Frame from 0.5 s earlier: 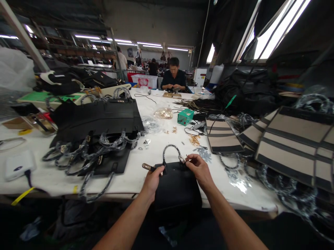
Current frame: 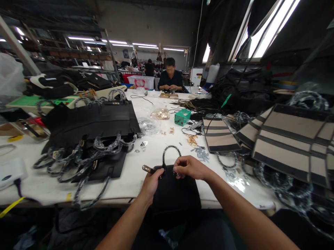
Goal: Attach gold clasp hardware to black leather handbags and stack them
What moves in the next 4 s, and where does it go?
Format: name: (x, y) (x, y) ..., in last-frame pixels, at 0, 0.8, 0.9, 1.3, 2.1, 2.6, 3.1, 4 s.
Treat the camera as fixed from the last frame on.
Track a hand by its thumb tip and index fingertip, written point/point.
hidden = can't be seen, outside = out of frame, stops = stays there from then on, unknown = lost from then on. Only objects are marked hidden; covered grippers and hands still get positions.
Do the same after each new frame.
black leather handbag with gold clasp: (175, 190) (175, 190) (174, 193) (175, 189) (175, 194) stops
left hand: (164, 169)/(165, 170) (158, 164)/(166, 169) (156, 157)/(167, 168) (167, 158)/(174, 162) (169, 175)/(177, 169) (172, 170)/(180, 169) (170, 173)/(179, 170) (167, 171)/(177, 168)
right hand: (175, 169)/(176, 171) (192, 178)/(187, 175) (189, 174)/(186, 172) (187, 169)/(186, 166) (192, 173)/(190, 173) (190, 175)/(188, 174) (188, 178)/(185, 175) (184, 176)/(185, 168)

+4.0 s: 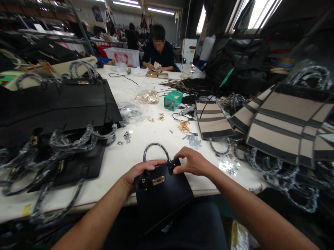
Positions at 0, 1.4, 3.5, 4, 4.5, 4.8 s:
black leather handbag with gold clasp: (163, 194) (163, 183) (154, 181) (151, 182) (152, 187) (157, 197)
left hand: (154, 168)/(166, 163) (153, 163)/(154, 163) (151, 169)/(150, 171) (149, 169)/(148, 168) stops
right hand: (175, 172)/(176, 162) (175, 164)/(181, 166) (152, 168)/(151, 159) unknown

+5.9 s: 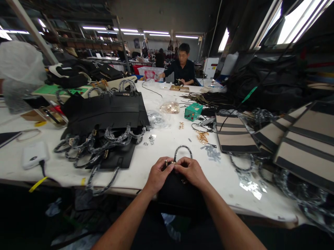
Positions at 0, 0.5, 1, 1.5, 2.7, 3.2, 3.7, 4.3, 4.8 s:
black leather handbag with gold clasp: (179, 189) (179, 189) (179, 188) (179, 189) (183, 193) (188, 193) (186, 185) (183, 185) (182, 187)
left hand: (172, 166)/(173, 160) (172, 165)/(174, 164) (173, 165)/(174, 163) (173, 166)/(174, 163) (175, 169)/(177, 165) (177, 169)/(180, 171) (177, 164)/(182, 167) stops
right hand: (175, 166)/(177, 168) (175, 166)/(175, 167) (177, 162)/(176, 162) (175, 162)/(174, 164) (190, 170)/(187, 169) (204, 189)/(196, 184) (198, 174)/(193, 169) (192, 173)/(186, 167) (191, 174)/(185, 168)

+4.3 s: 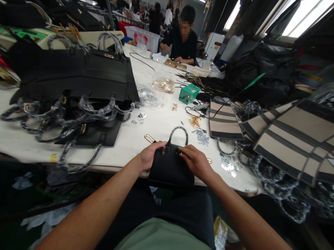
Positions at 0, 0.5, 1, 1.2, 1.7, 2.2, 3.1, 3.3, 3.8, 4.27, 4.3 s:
right hand: (183, 155)/(177, 149) (181, 156)/(176, 150) (182, 155)/(174, 152) (181, 155)/(174, 152) (181, 155)/(175, 152) (180, 155)/(175, 151) (178, 154)/(176, 151) (178, 154)/(176, 153) (175, 155)/(173, 153) stops

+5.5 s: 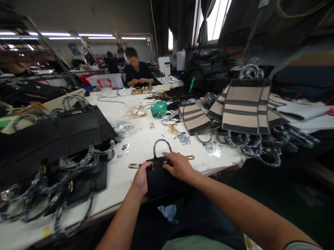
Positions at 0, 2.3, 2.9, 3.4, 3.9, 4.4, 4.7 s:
black leather handbag with wrapped handles: (86, 128) (78, 137) (130, 168) (152, 170) (157, 173) (163, 178) (168, 176)
left hand: (154, 164)/(157, 164) (83, 163)/(77, 158) unknown
right hand: (165, 165)/(163, 157) (181, 141)/(183, 137) (137, 146)/(131, 151) (153, 169)/(144, 158) (175, 186)/(168, 180) (180, 191)/(173, 179) (186, 171)/(183, 163)

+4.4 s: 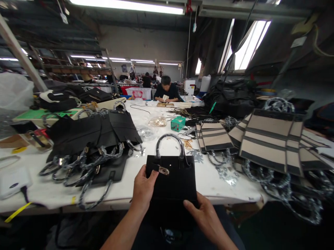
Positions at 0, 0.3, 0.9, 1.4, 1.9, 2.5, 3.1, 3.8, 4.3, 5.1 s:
black leather handbag with wrapped handles: (171, 186) (177, 186) (175, 181) (174, 179) (173, 182) (175, 183) (169, 184) (169, 182) (168, 184) (168, 185)
small gold metal fitting: hidden hidden hidden (187, 145) (187, 154) (188, 156) (166, 171) (165, 173) (163, 171) (163, 170)
left hand: (159, 167)/(157, 166) (158, 166)/(164, 169) (162, 165)/(165, 170) (160, 164)/(164, 168) (158, 165)/(163, 169) (161, 167)/(165, 171) (157, 166)/(161, 170) (155, 167)/(161, 169) (155, 170)/(161, 175) (156, 170)/(161, 172)
right hand: (187, 201)/(182, 189) (196, 184)/(193, 177) (196, 162)/(196, 159) (187, 148)/(189, 149) (188, 154)/(188, 154) (189, 157)/(188, 156) (168, 172)/(166, 173) (168, 174)/(166, 175) (164, 175)/(165, 176) (162, 174)/(165, 169)

